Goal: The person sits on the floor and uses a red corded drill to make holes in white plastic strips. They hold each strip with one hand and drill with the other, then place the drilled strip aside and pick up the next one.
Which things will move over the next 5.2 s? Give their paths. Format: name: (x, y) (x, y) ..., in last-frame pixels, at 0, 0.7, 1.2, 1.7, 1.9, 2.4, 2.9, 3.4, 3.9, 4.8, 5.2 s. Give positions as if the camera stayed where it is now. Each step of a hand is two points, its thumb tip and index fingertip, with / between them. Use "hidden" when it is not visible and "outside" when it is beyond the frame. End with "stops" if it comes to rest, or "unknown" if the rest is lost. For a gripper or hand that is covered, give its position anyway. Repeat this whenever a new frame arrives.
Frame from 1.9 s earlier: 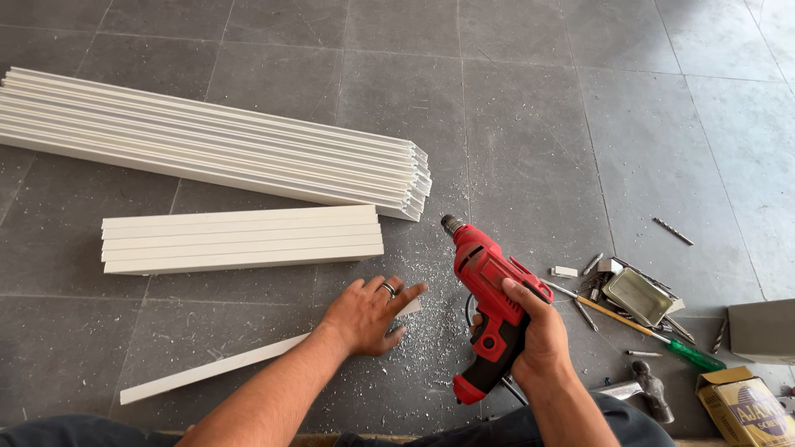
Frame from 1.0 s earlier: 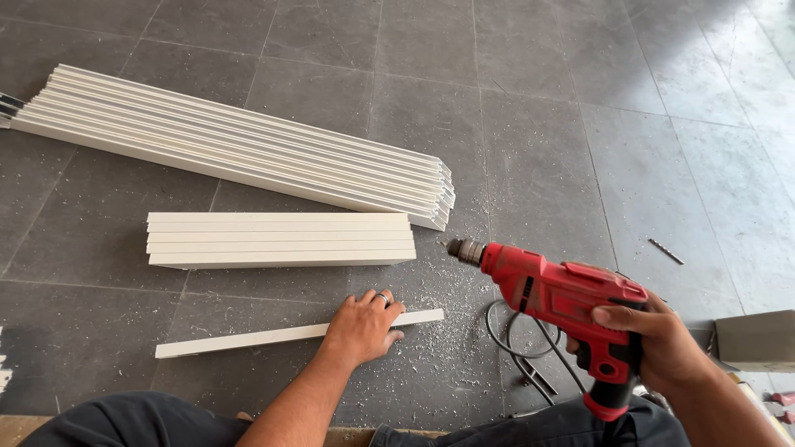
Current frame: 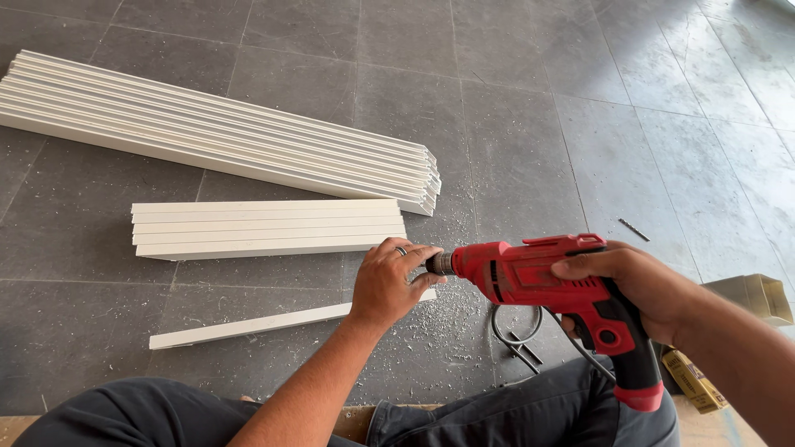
red corded drill: (547, 279) (528, 271) (536, 270) (542, 269) (542, 269) (539, 273) (535, 270) (539, 270) (525, 274) (517, 278) (516, 278)
short white plastic strip: (293, 319) (304, 318) (312, 319) (317, 320) (317, 321) (318, 321) (318, 321) (315, 316) (306, 306) (300, 303) (299, 300)
left hand: (447, 282)/(437, 248) (399, 310)/(386, 289) (407, 312)/(394, 291) (411, 314)/(399, 293) (412, 314)/(400, 293) (410, 315)/(401, 292) (411, 314)/(400, 291) (413, 311)/(396, 293) (399, 300)/(399, 293) stops
right hand: (553, 265)/(531, 265) (500, 260)/(505, 257) (509, 255)/(514, 252) (515, 254)/(518, 252) (515, 254)/(518, 252) (513, 258)/(516, 254) (505, 261)/(510, 255) (508, 280)/(503, 253) (530, 295)/(520, 259) (528, 306)/(518, 263) (529, 305)/(518, 260)

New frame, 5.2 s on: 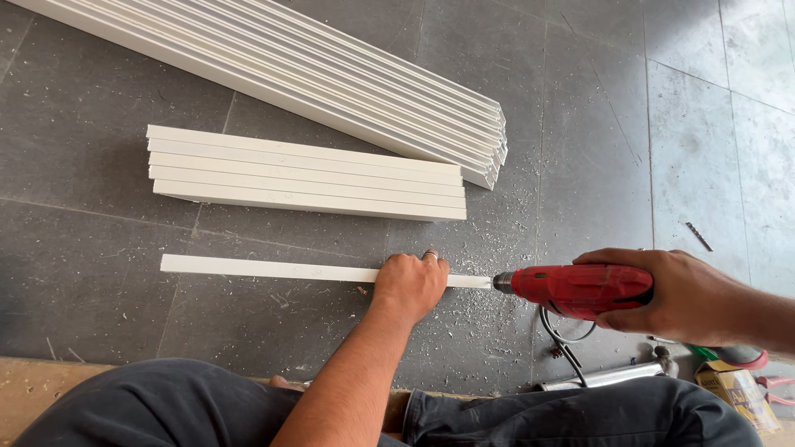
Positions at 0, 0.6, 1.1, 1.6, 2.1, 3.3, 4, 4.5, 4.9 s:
red corded drill: (579, 289) (577, 286) (578, 285) (577, 285) (576, 287) (565, 287) (576, 288) (585, 288) (615, 285)
short white plastic strip: (328, 272) (328, 271) (327, 270) (327, 270) (327, 271) (332, 254) (341, 268) (339, 273) (337, 266)
left hand: (427, 278)/(426, 269) (426, 279)/(425, 270) (424, 279)/(422, 272) (425, 280)/(422, 271) (427, 279)/(424, 269) (432, 271)/(428, 269) (436, 283)/(440, 268) (439, 290)/(436, 272) (435, 283)/(439, 269)
right hand: (593, 326)/(583, 268) (592, 323)/(583, 267) (591, 323)/(581, 267) (597, 324)/(583, 267) (595, 324)/(582, 267) (586, 324)/(558, 261) (607, 329)/(568, 265) (610, 327)/(578, 267) (629, 324)/(588, 257)

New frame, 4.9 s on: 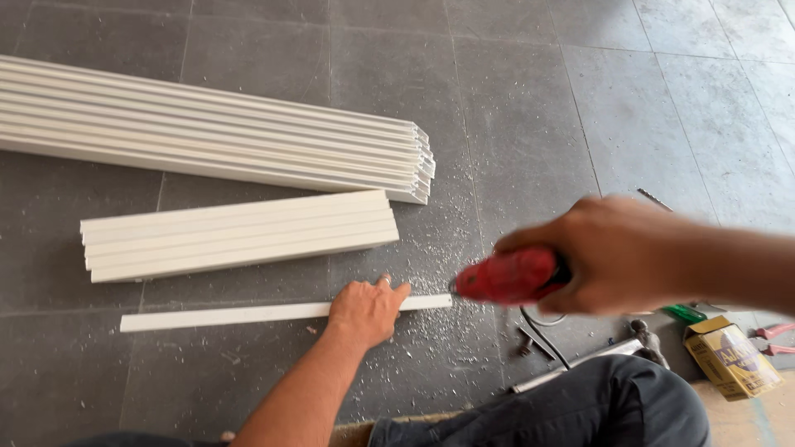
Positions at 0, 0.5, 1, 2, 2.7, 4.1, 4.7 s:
red corded drill: (512, 277) (598, 232) (546, 244) (535, 245) (530, 246) (522, 281) (520, 282)
short white plastic strip: (288, 312) (285, 320) (307, 296) (280, 303) (265, 312) (271, 315) (272, 316)
left hand: (389, 307)/(392, 293) (392, 311)/(387, 290) (379, 227)/(369, 203) (222, 312)/(138, 342) (325, 308)/(343, 287) (395, 302)/(384, 282) (395, 303)/(384, 284)
right hand: (527, 313)/(488, 254) (639, 248)/(617, 193) (570, 243)/(545, 233) (556, 243)/(534, 235) (549, 247)/(532, 237) (530, 302)/(519, 258) (527, 308)/(516, 259)

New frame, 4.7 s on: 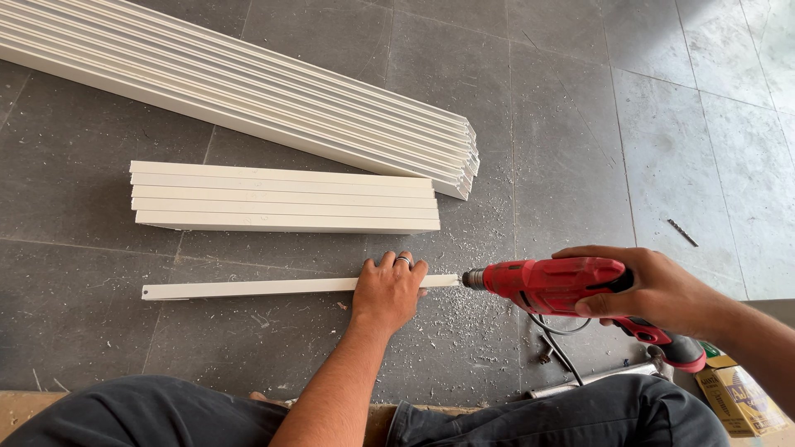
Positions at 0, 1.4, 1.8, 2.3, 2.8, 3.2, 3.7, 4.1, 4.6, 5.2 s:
red corded drill: (563, 288) (557, 279) (549, 256) (543, 259) (544, 292) (550, 291) (548, 289) (547, 286) (546, 285) (541, 280)
right hand: (571, 313)/(559, 266) (559, 302)/(551, 254) (500, 247)/(501, 236) (497, 256)/(499, 241) (551, 330)/(535, 270) (560, 326)/(540, 270) (563, 324)/(542, 268) (562, 320)/(542, 262) (563, 320)/(539, 263) (558, 318)/(534, 259)

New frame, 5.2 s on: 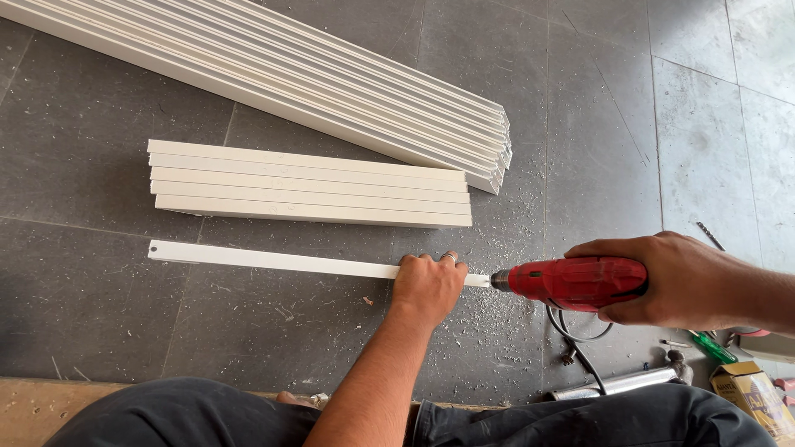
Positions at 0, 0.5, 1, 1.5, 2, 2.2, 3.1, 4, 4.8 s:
red corded drill: (578, 283) (579, 283) (579, 281) (580, 282) (573, 284) (575, 284) (596, 287) (586, 307) (595, 319)
short white plastic strip: (320, 264) (320, 266) (320, 268) (320, 266) (323, 254) (322, 259) (326, 268) (345, 281) (367, 277)
left hand: (447, 283)/(446, 276) (449, 283)/(445, 277) (450, 281)/(445, 276) (447, 283)/(442, 278) (450, 284)/(438, 279) (450, 279)/(442, 279) (441, 278)/(444, 276) (446, 283)/(446, 279) (436, 281)/(479, 276)
right hand: (595, 323)/(569, 260) (602, 320)/(577, 263) (606, 317)/(576, 256) (610, 318)/(583, 262) (594, 326)/(566, 261) (594, 325)/(567, 258) (602, 308)/(587, 262) (619, 354)/(600, 289) (613, 307)/(589, 301)

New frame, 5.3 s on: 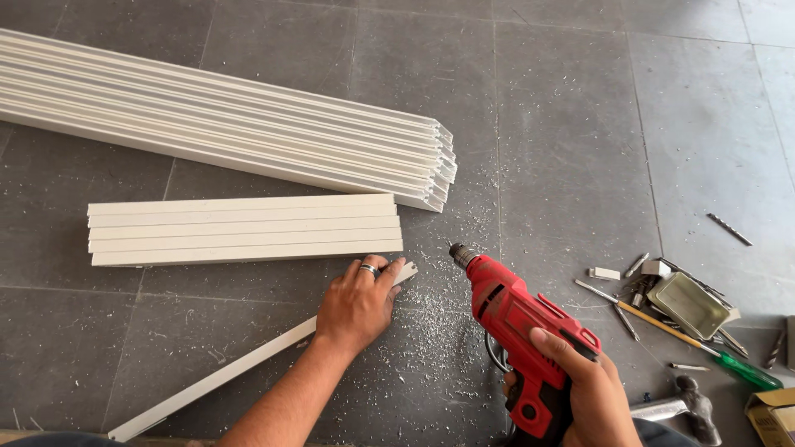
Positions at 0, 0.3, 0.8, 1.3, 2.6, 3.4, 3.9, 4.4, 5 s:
red corded drill: (528, 335) (514, 341) (517, 344) (516, 347) hidden hidden (524, 311) (531, 319) (480, 327)
short white plastic strip: (266, 351) (270, 353) (270, 356) (268, 357) (65, 254) outside stops
short white plastic strip: (247, 253) (247, 253) (247, 253) (247, 253) (247, 253) (247, 253) (253, 248) (287, 289) (248, 321)
left hand: (396, 290)/(398, 264) (396, 289)/(400, 265) (396, 291)/(400, 265) (395, 292)/(398, 267) (156, 281)/(160, 280) (136, 238)/(123, 212) (289, 255)/(278, 230) (319, 295)/(308, 276) (350, 282)/(378, 240)
right hand: (540, 331)/(530, 325) (530, 345)/(526, 333) (531, 356)/(538, 340) (535, 359)/(540, 345) unknown

